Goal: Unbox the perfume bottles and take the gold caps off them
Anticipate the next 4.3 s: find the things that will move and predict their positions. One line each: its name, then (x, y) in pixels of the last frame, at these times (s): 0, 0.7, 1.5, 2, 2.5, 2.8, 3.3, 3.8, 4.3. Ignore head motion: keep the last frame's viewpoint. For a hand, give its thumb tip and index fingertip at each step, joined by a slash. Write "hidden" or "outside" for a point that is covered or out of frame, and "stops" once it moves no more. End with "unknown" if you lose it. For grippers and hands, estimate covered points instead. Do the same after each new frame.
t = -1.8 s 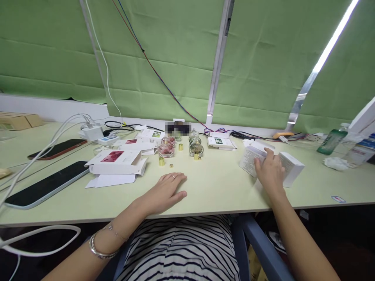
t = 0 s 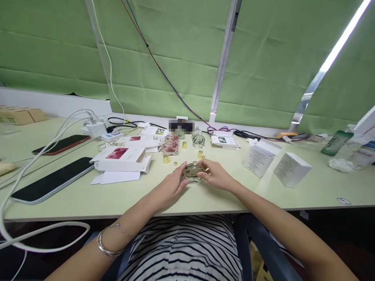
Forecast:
round pale yellow glass perfume bottle: (193, 172) (192, 174) (196, 177) (196, 179) stops
small gold spray nozzle: (204, 157) (203, 157) (199, 159) (196, 165) stops
left hand: (188, 179)/(185, 163) (186, 177)/(187, 166) (189, 182)/(193, 169) (190, 184)/(196, 171) stops
right hand: (199, 174)/(197, 169) (205, 158)/(205, 157) (204, 162)/(199, 160) (201, 169)/(194, 165) (202, 169)/(197, 169) stops

